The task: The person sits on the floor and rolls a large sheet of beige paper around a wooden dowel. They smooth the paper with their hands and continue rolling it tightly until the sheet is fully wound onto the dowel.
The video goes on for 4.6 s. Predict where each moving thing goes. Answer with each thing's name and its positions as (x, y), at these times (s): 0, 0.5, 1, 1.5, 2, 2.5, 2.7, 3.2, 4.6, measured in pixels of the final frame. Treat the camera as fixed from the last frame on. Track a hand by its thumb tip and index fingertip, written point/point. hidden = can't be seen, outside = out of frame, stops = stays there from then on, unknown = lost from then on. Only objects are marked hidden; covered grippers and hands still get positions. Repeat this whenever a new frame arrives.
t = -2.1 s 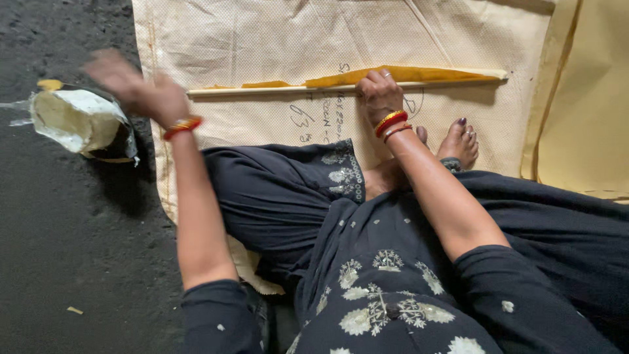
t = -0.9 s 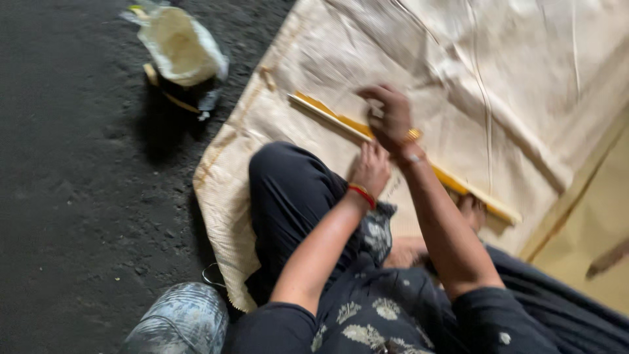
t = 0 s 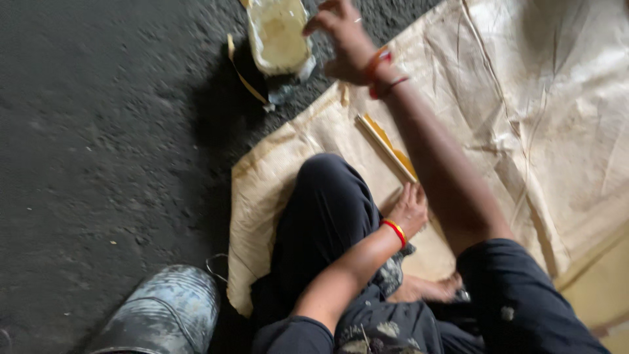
beige paper roll on a dowel: (413, 183) (423, 192) (423, 192) (421, 190) (418, 187) (413, 183) (412, 182) (410, 180) hidden
left hand: (421, 213)/(422, 199) (421, 208)/(425, 188) (420, 207)/(423, 189) (419, 206)/(424, 188) (421, 205)/(424, 188) (419, 202)/(423, 187) (418, 205)/(423, 188) (417, 199)/(422, 185) (425, 209)/(430, 190)
right hand: (329, 65)/(306, 35) (401, 125)/(374, 126) (409, 134)/(383, 136) (401, 126)/(374, 123) (412, 143)/(385, 143) (401, 147)/(385, 146) (391, 138)/(374, 136) (407, 156)/(390, 148) (328, 67)/(300, 58)

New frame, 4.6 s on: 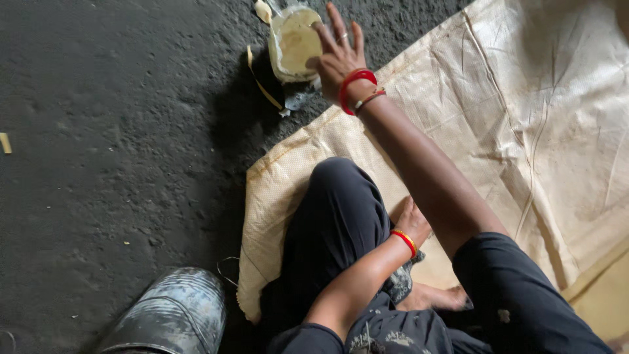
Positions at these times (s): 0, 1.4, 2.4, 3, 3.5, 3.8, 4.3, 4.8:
beige paper roll on a dowel: hidden (417, 196) (412, 201) (414, 205) (412, 206) (409, 204) (406, 202) (400, 198)
left hand: (431, 218)/(436, 199) (429, 224)/(436, 213) (420, 234)/(435, 223) (415, 233)/(432, 221) (416, 236)/(431, 222) (412, 233)/(432, 219) (411, 230)/(430, 219) (404, 226)/(424, 217)
right hand: (338, 78)/(311, 70) (431, 198)/(421, 184) (437, 208)/(421, 201) (454, 207)/(432, 203) (459, 220)/(439, 212) (461, 225)/(441, 214) (467, 234)/(449, 224) (484, 267)/(467, 246)

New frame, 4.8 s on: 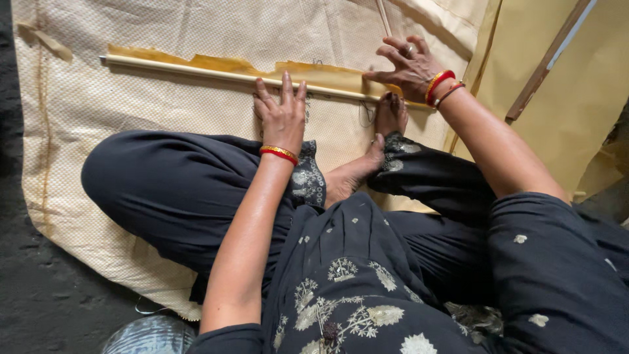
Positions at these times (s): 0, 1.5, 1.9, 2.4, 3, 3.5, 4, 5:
beige paper roll on a dowel: (267, 83) (256, 87) (255, 88) (257, 88) (259, 89) (261, 85) (261, 87) (282, 90)
left hand: (294, 107)/(305, 82) (267, 113)/(285, 85) (263, 115)/(284, 88) (267, 114)/(285, 86) (261, 113)/(284, 86) (268, 110)/(285, 84) unknown
right hand: (392, 84)/(365, 77) (426, 102)/(398, 90) (388, 96)/(366, 97) (405, 93)/(383, 83) (444, 110)/(415, 87) (348, 102)/(338, 83) (362, 103)/(359, 79) (314, 82)/(342, 61)

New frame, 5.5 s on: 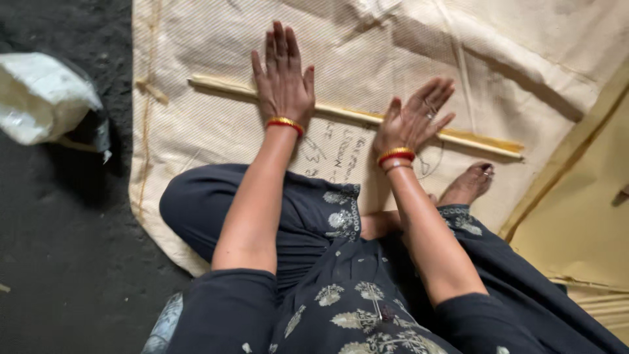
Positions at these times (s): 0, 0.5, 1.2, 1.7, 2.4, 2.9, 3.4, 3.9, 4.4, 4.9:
beige paper roll on a dowel: (349, 115) (355, 92) (373, 31) (349, 131) (365, 114) (351, 112) (358, 154) (363, 152) (355, 148) (363, 142)
left hand: (311, 67)/(286, 32) (338, 49)/(311, 8) (371, 39)/(363, 14) (347, 130)/(338, 121) (335, 59)/(306, 19) (321, 94)/(311, 96) (327, 123)/(304, 89) (333, 139)/(313, 97) (314, 115)/(287, 76) (330, 127)/(316, 81)
right hand: (397, 95)/(439, 80) (385, 52)/(431, 32) outside (543, 190)/(570, 165) (466, 106)/(518, 87) (420, 144)/(456, 125) (417, 148)/(459, 130) (409, 170)/(465, 151) (439, 174)/(481, 153) (438, 169)/(479, 142)

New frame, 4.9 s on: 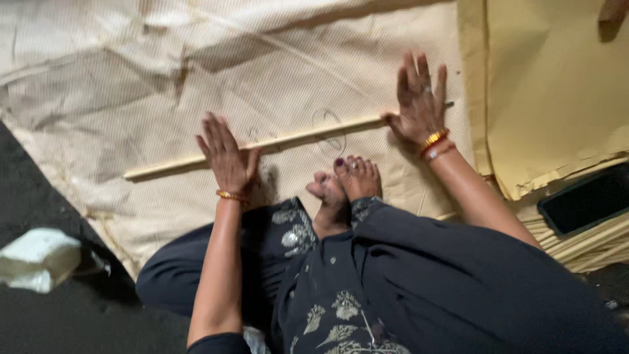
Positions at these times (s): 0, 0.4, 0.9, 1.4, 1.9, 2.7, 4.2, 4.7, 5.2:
beige paper roll on a dowel: (290, 139) (312, 140) (301, 90) (307, 142) (293, 91) (297, 133) (308, 130) (298, 116) (300, 99)
left hand: (257, 143)/(216, 117) (246, 165)/(211, 156) (205, 76)/(162, 63) (304, 143)/(272, 123) (271, 33)/(238, 12) (253, 149)/(213, 143) (239, 134)/(196, 110) (145, 119)/(94, 107) (189, 136)/(163, 130)
right hand: (383, 115)/(403, 63) (361, 132)/(379, 93) (341, 23)/(352, 6) (388, 130)/(414, 93) (372, 19)/outside (312, 103)/(329, 58) (395, 92)/(421, 42) (416, 48)/(446, 2) (422, 83)/(450, 36)

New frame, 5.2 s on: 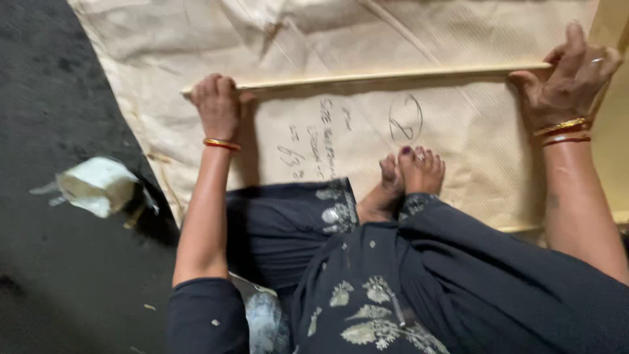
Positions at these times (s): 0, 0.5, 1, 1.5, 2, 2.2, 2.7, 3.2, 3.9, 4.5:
beige paper roll on a dowel: (374, 78) (363, 109) (370, 102) (357, 98) (356, 95) (346, 134) (350, 98) (358, 135) (355, 65) (371, 116)
left hand: (250, 95)/(227, 84) (268, 101)/(220, 77) (260, 92)/(216, 70) (317, 67)/(277, 39) (329, 84)/(312, 55) (309, 134)/(303, 125) (285, 53)/(241, 28) (295, 145)/(279, 143) (264, 23)/outside (357, 118)/(325, 92)
right hand: (512, 84)/(563, 37) (504, 79)/(560, 39) (472, 89)/(529, 39) (469, 91)/(520, 49) (456, 88)/(501, 46) (441, 137)/(475, 99) unknown

